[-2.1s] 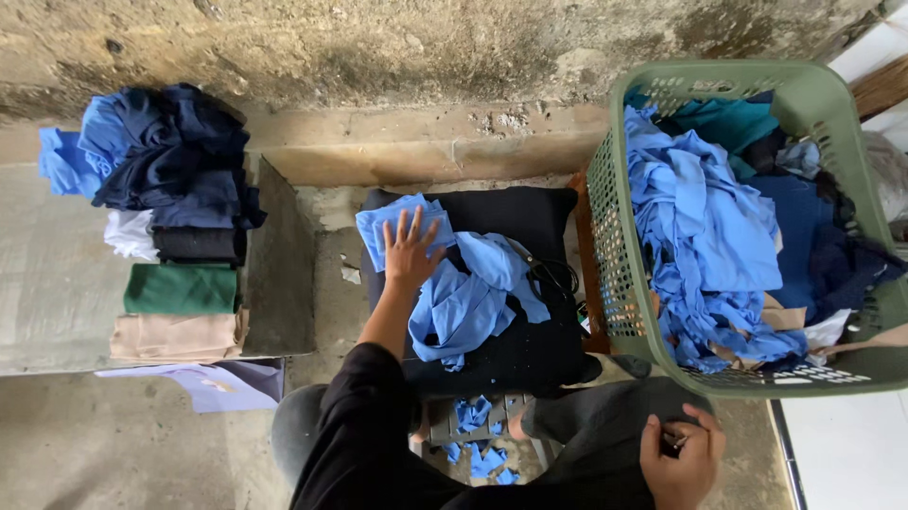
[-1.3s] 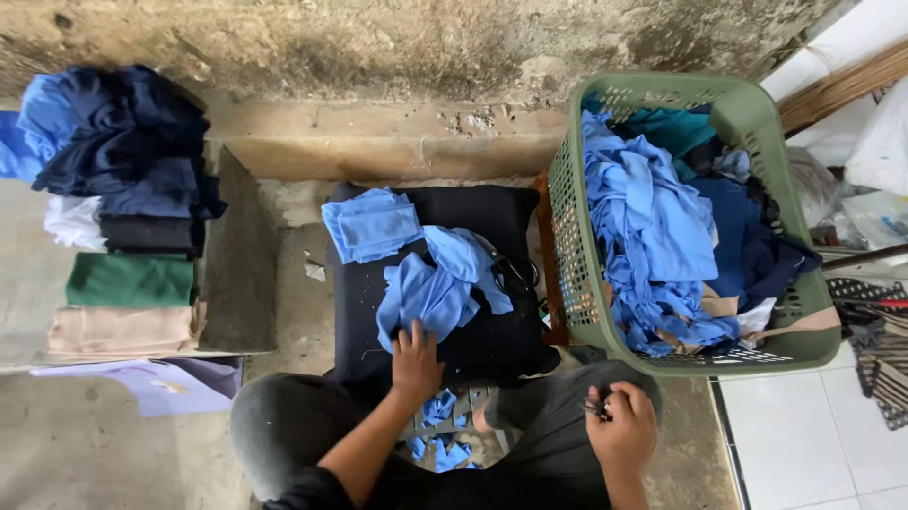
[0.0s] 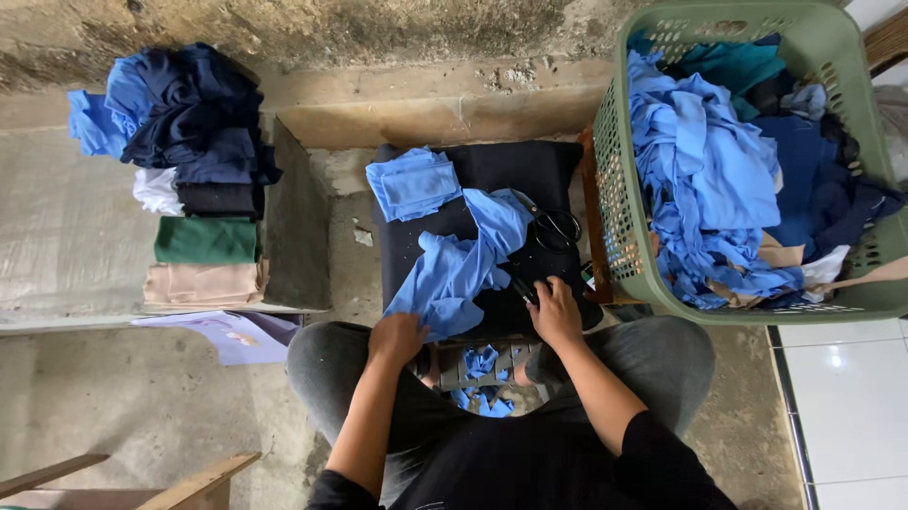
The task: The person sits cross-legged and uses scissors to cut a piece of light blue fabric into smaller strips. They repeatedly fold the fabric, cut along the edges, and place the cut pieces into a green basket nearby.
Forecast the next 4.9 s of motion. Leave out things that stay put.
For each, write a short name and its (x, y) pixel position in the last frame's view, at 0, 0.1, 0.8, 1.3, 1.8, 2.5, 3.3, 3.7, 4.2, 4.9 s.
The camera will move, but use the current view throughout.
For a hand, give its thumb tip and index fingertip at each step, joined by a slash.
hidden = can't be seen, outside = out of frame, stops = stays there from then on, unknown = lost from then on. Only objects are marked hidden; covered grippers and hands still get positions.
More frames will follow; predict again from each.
light blue triangular fabric piece: (497, 227) (497, 227) (497, 227) (494, 227) (484, 305) (509, 295) (520, 329) (511, 334) (529, 352) (535, 324)
light blue fabric scrap with long tail: (440, 286) (439, 286) (437, 286) (432, 294) (435, 284) (425, 279) (461, 210) stops
left hand: (427, 331)/(416, 328) (427, 328)/(416, 321) (425, 327)/(405, 329) (421, 338)/(417, 339) (456, 316)/(452, 307) (406, 301)/(405, 275) (529, 325)/(501, 317) (500, 308)/(497, 283) (508, 349)/(510, 349) (488, 322)/(491, 315)
right hand: (530, 305)/(538, 285) (529, 305)/(539, 289) (536, 293)/(541, 271) (467, 291)/(459, 275) (439, 388)/(420, 374) (547, 326)/(553, 292) (528, 421)/(517, 415) (538, 388)/(528, 368) (572, 345)/(553, 363) (603, 315)/(563, 299)

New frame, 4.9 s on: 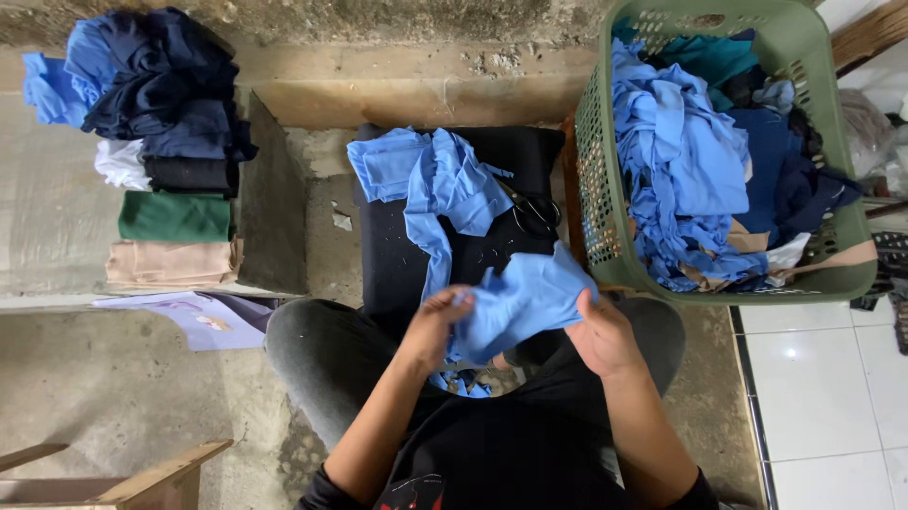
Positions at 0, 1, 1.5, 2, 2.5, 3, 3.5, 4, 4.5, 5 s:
light blue triangular fabric piece: (518, 302) (424, 152) (438, 206) (452, 238) (454, 236) (436, 248) (163, 228) (263, 396) (316, 380) (336, 379)
left hand: (473, 297)/(475, 290) (205, 88)/(212, 80) (308, 175)/(319, 177) (374, 219)/(375, 196) (357, 214)/(367, 210) (352, 212)/(356, 215) outside (334, 459)/(335, 455) (393, 406)/(394, 387) (255, 349)/(268, 354)
right hand: (587, 288)/(548, 273) (607, 86)/(558, 39) (555, 154)/(525, 156) (538, 199)/(536, 190) (534, 199)/(534, 195) (502, 209)/(502, 195) (299, 182)/(279, 164) (296, 318)/(281, 291) (354, 285)/(350, 283) (368, 331)/(366, 332)

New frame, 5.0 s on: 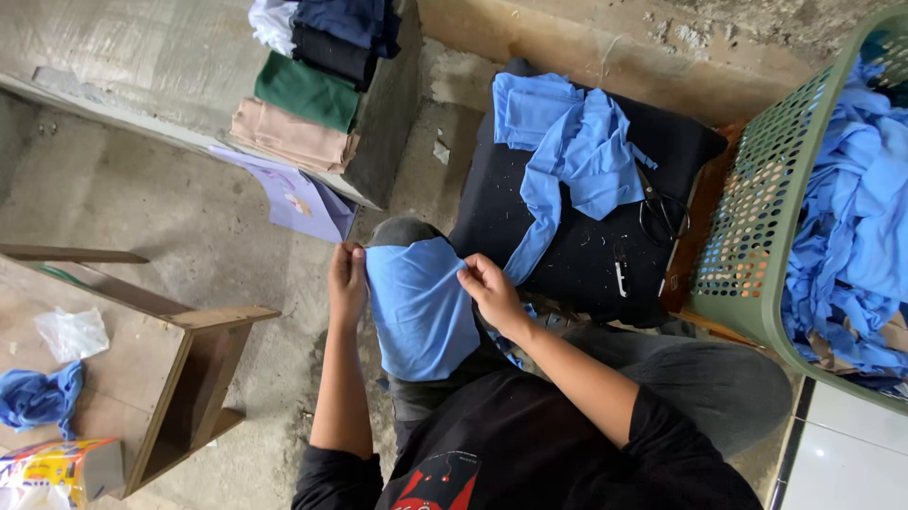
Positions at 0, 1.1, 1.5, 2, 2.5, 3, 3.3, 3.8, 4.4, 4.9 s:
small thread snips: (620, 273) (620, 273) (620, 273) (620, 273) (617, 275) (616, 268) (623, 265) (617, 263) (604, 219) (604, 234)
light blue triangular fabric piece: (421, 306) (411, 307) (414, 313) (418, 319) (419, 323) (419, 322) (422, 325) (449, 294) (472, 255) (477, 256)
left hand: (353, 247)/(362, 257) (368, 223)/(370, 227) (395, 224)/(377, 208) (401, 225)/(392, 211) (406, 226)/(405, 211) (403, 246)/(398, 235) (416, 242)/(414, 238) (550, 225)/(551, 219) (592, 223)/(589, 216) (590, 229)/(583, 221)
right hand: (461, 272)/(458, 272) (457, 327)/(458, 323) (462, 337)/(459, 337) (472, 354)/(469, 350) (593, 271)/(601, 264) (608, 281)/(626, 269) (615, 279)/(622, 277) (642, 260)/(605, 287) (626, 209)/(616, 251) (624, 214)/(613, 260)

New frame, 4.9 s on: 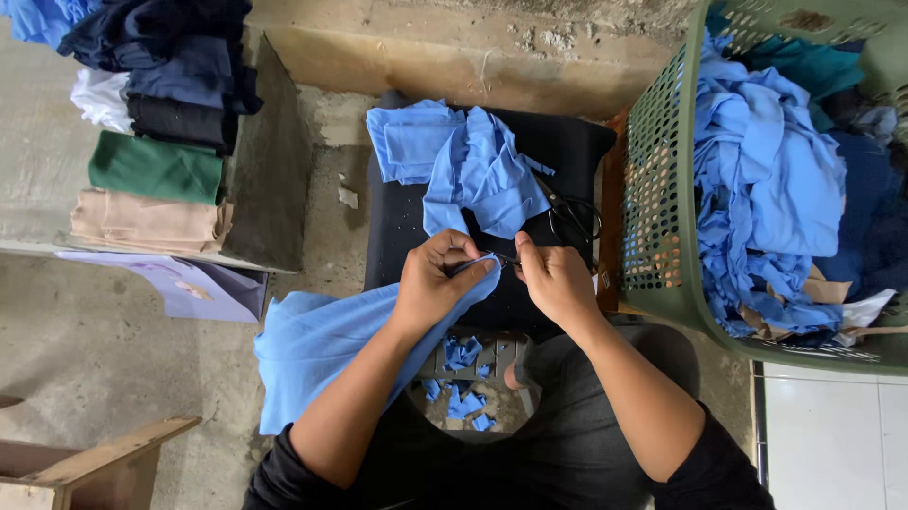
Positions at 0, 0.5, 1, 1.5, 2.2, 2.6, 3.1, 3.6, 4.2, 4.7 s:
small thread snips: (509, 262) (514, 265) (514, 264) (512, 263) (510, 265) (511, 265) (510, 264) (509, 265) (526, 250) (531, 250)
light blue triangular fabric piece: (348, 340) (349, 342) (349, 343) (351, 340) (349, 342) (349, 341) (349, 340) (350, 339) (388, 339) (405, 333)
left hand: (486, 264)/(476, 258) (490, 268)/(480, 262) (487, 264)/(477, 251) (489, 263)/(479, 248) (490, 264)/(482, 248) (489, 264)/(481, 247) (488, 263)/(482, 245) (489, 261)/(483, 242) (448, 220)/(459, 220) (476, 252)/(467, 227)
right hand: (519, 240)/(523, 290) (522, 244)/(530, 293) (523, 243)/(534, 292) (520, 244)/(532, 291) (521, 248)/(522, 292) (520, 245)/(524, 292) (519, 249)/(523, 293) (515, 250)/(523, 291) (471, 269)/(512, 275) (491, 262)/(520, 273)

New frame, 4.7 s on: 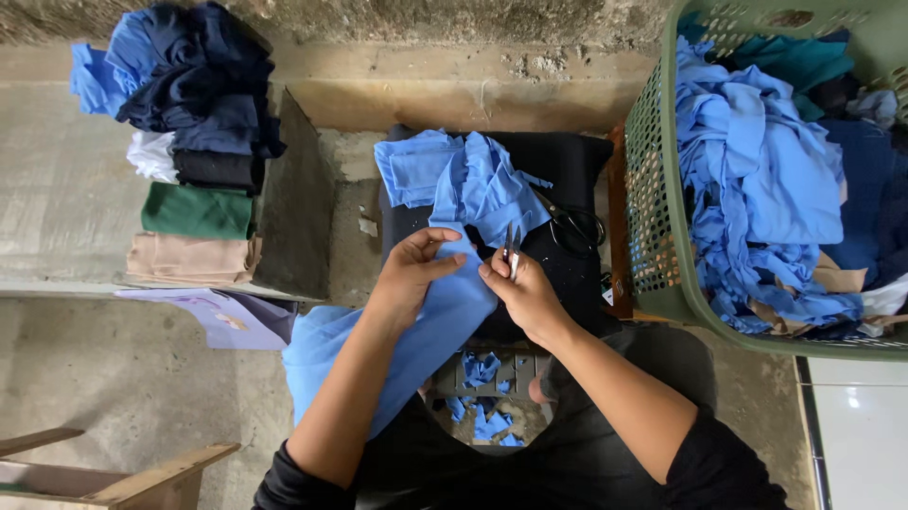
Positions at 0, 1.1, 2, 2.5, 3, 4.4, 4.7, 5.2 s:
small thread snips: (512, 252) (516, 263) (492, 269) stops
light blue triangular fabric piece: (404, 337) (367, 339) stops
left hand: (464, 258)/(456, 237) (468, 257)/(465, 251) (464, 253)/(463, 257) stops
right hand: (482, 269)/(509, 277) (483, 266)/(506, 279) (500, 254)/(501, 301) (500, 256)/(500, 302) stops

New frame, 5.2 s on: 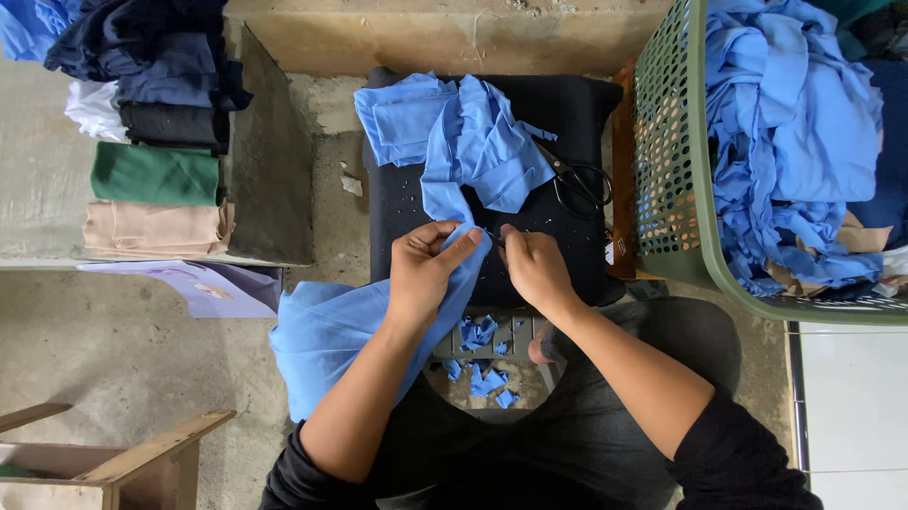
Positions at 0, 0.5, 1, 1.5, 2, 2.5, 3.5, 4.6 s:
small thread snips: (498, 239) (498, 239) (505, 229) (532, 228) (534, 230) (513, 245) (542, 221) (521, 251)
light blue triangular fabric piece: (357, 324) (357, 325) (358, 324) (396, 315) (399, 328) (405, 312) (408, 312) (368, 309)
left hand: (473, 228)/(469, 231) (474, 232)/(471, 232) (472, 226)/(471, 229) (436, 203)/(458, 220) (483, 257)/(475, 272) (436, 210)/(446, 217) (500, 262)/(470, 229) (486, 256)/(454, 228)
right hand: (510, 229)/(511, 274) (511, 230)/(514, 275) (521, 214)/(514, 266) (479, 250)/(525, 253) (484, 242)/(529, 254) (467, 291)/(510, 273) (500, 252)/(539, 245) (541, 224)/(515, 267)

